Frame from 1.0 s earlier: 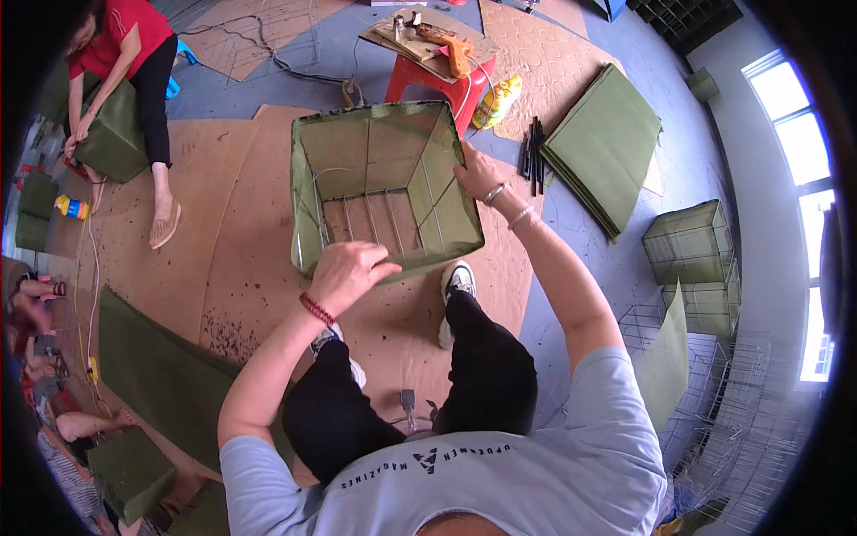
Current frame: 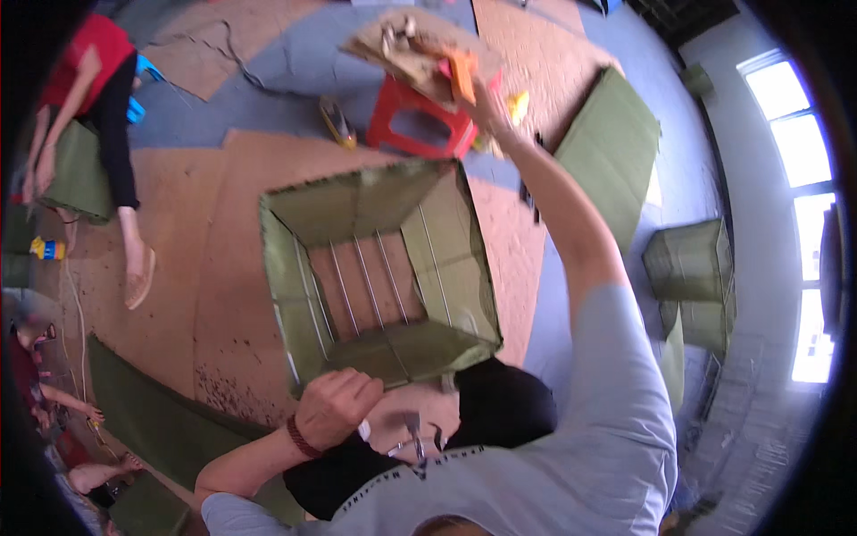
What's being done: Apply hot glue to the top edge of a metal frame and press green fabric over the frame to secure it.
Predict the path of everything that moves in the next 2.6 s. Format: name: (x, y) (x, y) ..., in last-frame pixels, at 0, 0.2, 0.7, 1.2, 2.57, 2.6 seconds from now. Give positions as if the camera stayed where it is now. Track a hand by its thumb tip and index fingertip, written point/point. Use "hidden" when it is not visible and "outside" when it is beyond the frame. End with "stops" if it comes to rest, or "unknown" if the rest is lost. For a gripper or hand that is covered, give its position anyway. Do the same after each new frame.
green fabric-covered wire frame basket: (379, 275) (345, 282) (344, 294) (353, 294) (345, 297) (345, 298)
orange hot glue gun: (454, 62) (457, 79) (468, 148) (481, 271) (371, 380) (370, 380)
left hand: (377, 402)/(370, 394) (360, 414)/(357, 402) (359, 411)/(356, 395) (311, 422)/(315, 416) (290, 425)/(290, 426) (290, 426)/(290, 426)
right hand: (451, 94)/(454, 73) (411, 78)/(428, 67) (478, 67)/(472, 66) (537, 318)/(506, 268) (414, 423)/(401, 398) (413, 423)/(400, 397)

